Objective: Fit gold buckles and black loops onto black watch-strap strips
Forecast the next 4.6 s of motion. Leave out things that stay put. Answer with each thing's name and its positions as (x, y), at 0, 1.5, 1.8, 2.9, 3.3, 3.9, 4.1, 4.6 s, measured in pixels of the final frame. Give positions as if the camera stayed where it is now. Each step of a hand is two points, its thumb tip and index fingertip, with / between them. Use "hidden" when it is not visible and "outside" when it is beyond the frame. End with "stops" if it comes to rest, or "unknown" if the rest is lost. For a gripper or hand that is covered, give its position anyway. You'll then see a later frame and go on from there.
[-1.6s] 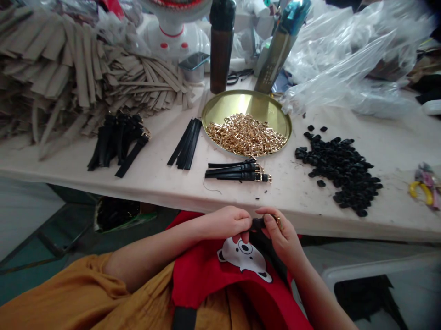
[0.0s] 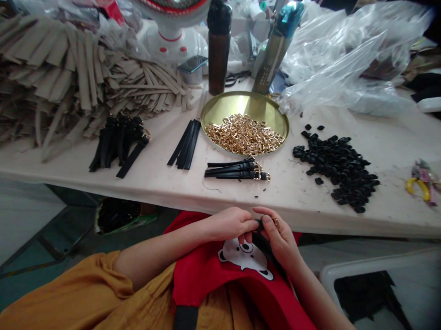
bundle of black buckled straps: (237, 171) (238, 176) (183, 143) hidden hidden hidden hidden hidden
black watch-strap strip: hidden hidden hidden (178, 144) (231, 167) (256, 199) (257, 193) (253, 200)
left hand: (259, 226)/(251, 240) (238, 175)/(237, 174) (178, 152)/(181, 143) (182, 133)/(179, 136) (240, 163)/(234, 162) (268, 197)/(273, 193) (269, 191)/(270, 188) (266, 193)/(274, 189)

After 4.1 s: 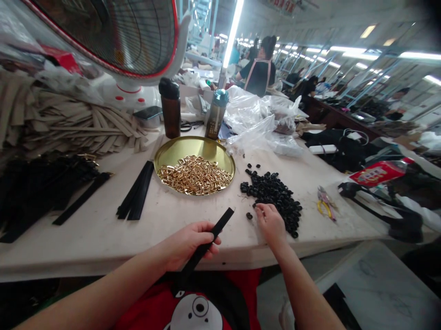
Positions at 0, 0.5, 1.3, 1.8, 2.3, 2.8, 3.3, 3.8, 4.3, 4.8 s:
black watch-strap strip: (206, 244) (202, 254) (196, 257) (200, 256) (197, 246) (196, 229) (182, 220) (182, 229) (189, 241) (187, 241)
small black loop: hidden (259, 201) (233, 225) (227, 227) (221, 238) (204, 222) hidden hidden hidden hidden
gold buckle: hidden hidden hidden hidden hidden hidden (214, 186) (199, 219) (205, 239) (216, 222)
left hand: (217, 240)/(219, 234) (213, 243)/(221, 237) (207, 248)/(210, 251) (208, 248)/(211, 252) (198, 249)/(201, 259) (200, 222)/(204, 223) (189, 206)/(192, 216) (197, 224)/(197, 225) (203, 245)/(201, 246) (195, 238)/(196, 247)
right hand: (257, 209)/(256, 206) (258, 203)/(259, 204) (235, 226)/(234, 218) (229, 230)/(229, 220) (223, 238)/(223, 230) (204, 225)/(210, 211) (211, 187)/(213, 191) (201, 224)/(201, 222) (206, 240)/(207, 227) (216, 224)/(218, 216)

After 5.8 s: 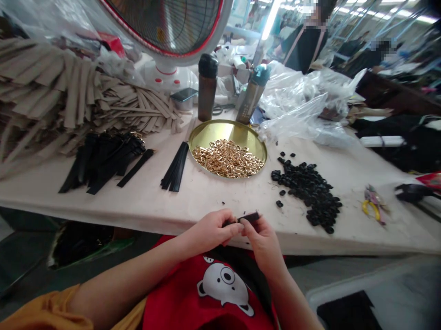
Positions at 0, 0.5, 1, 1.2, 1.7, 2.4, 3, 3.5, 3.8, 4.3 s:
black watch-strap strip: (231, 223) (232, 212) (241, 209) (236, 208) (236, 219) (236, 217) (240, 217) (238, 221) (232, 224) (234, 222)
gold buckle: (239, 220) hidden hidden hidden hidden hidden hidden (243, 220) (244, 223) (255, 220)
small black loop: (279, 204) (280, 201) (265, 199) (261, 202) (252, 215) (252, 210) (251, 214) hidden hidden hidden
left hand: (242, 226)/(234, 233) (245, 211)/(242, 219) (252, 207)/(250, 213) (247, 206)/(245, 211) (242, 220)/(241, 227) (241, 217)/(240, 223) (247, 219)/(248, 220) (241, 224)/(239, 215) (240, 228)/(231, 223) (237, 231)/(240, 215)
right hand: (241, 221)/(242, 221) (279, 203)/(277, 201) (266, 201)/(266, 198) (259, 204)/(262, 204) (257, 214)/(256, 216) (259, 207)/(253, 208) (255, 211)/(253, 212) (257, 217)/(248, 219) (244, 227)/(240, 228) (242, 217)/(244, 215)

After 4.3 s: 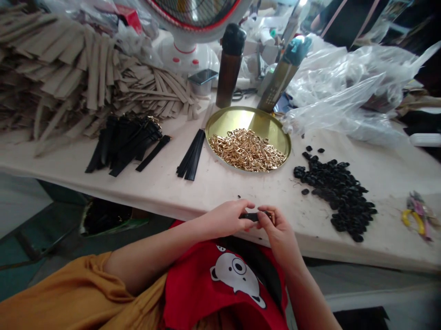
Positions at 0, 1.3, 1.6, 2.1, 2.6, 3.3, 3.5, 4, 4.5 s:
black watch-strap strip: (248, 216) (254, 211) (242, 198) stops
gold buckle: (271, 216) hidden (267, 201) stops
black watch-strap strip: hidden hidden (184, 157) (253, 188) (253, 212) (247, 210) (244, 211) (262, 200) (247, 213)
small black loop: (305, 192) (305, 192) (305, 192) (305, 192) (303, 191) (281, 199) (272, 209) (282, 213) (284, 209)
left hand: (253, 226)/(256, 209) (255, 205)/(252, 193) (191, 152)/(188, 152) (229, 190)/(229, 186) (265, 212)/(274, 200) (254, 211)/(267, 198) (252, 209)/(262, 197) (253, 200)/(262, 196) (251, 204)/(264, 210)
right hand: (259, 213)/(260, 210) (265, 206)/(261, 201) (268, 202)/(270, 195) (288, 195)/(281, 188) (305, 192)/(300, 186) (284, 196)/(278, 195) (275, 207)/(274, 210) (287, 211)/(281, 203) (289, 208)/(285, 204)

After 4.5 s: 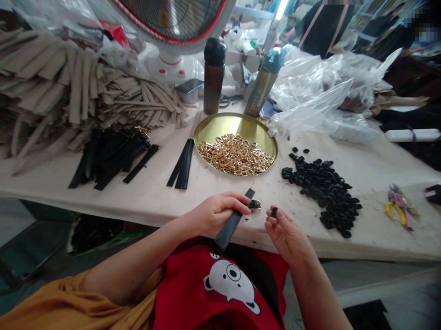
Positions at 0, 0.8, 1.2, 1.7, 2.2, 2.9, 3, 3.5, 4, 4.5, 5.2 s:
black watch-strap strip: (235, 219) (247, 230) (234, 247) (226, 255) (220, 253) (244, 235) (244, 234) (246, 219) (227, 189) (225, 195) (222, 196)
small black loop: (274, 212) (272, 211) (265, 217) (253, 218) (254, 229) (259, 225) (258, 225) (250, 217) hidden hidden hidden
gold buckle: hidden hidden hidden hidden hidden hidden hidden hidden hidden (253, 168) (238, 191)
left hand: (238, 210)/(251, 216) (244, 237)/(256, 244) (239, 246)/(262, 222) (249, 226)/(254, 233) (252, 232)/(245, 241) (254, 230)/(246, 240) (253, 230)/(246, 240) (249, 222)/(256, 210) (233, 186)/(232, 194) (231, 192)/(229, 200) (237, 195)/(233, 196)
right hand: (277, 210)/(273, 207) (275, 211)/(274, 206) (268, 217)/(268, 212) (259, 216)/(256, 211) (257, 226)/(255, 221) (266, 226)/(263, 227) (263, 225)/(261, 227) (255, 216)/(254, 216) (256, 167)/(257, 170) (254, 166)/(258, 169) (236, 196)/(239, 201)

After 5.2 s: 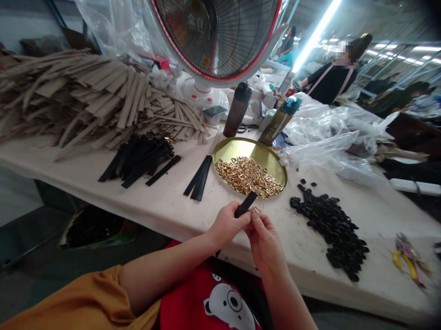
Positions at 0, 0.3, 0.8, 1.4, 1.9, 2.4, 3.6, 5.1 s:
black watch-strap strip: (238, 213) (243, 223) (244, 223) (250, 228) (258, 234) (257, 243) (256, 231) (256, 225)
gold buckle: (256, 211) (260, 222) (257, 229) (266, 226) (266, 232) (262, 245) hidden hidden
small black loop: hidden hidden hidden hidden hidden hidden (313, 219) (276, 227)
left hand: (254, 214)/(249, 215) (257, 226)/(251, 226) (256, 233)/(252, 235) (259, 231)/(259, 235) (266, 239)/(264, 244) (265, 248)/(260, 252) (267, 233)/(264, 238) (263, 227)/(262, 231)
right hand: (254, 215)/(255, 220) (257, 221)/(258, 215) (256, 232)/(256, 224) (269, 228)/(268, 223) (269, 233)/(268, 234) (270, 250)/(268, 251) (312, 222)/(311, 220) (280, 228)/(276, 226)

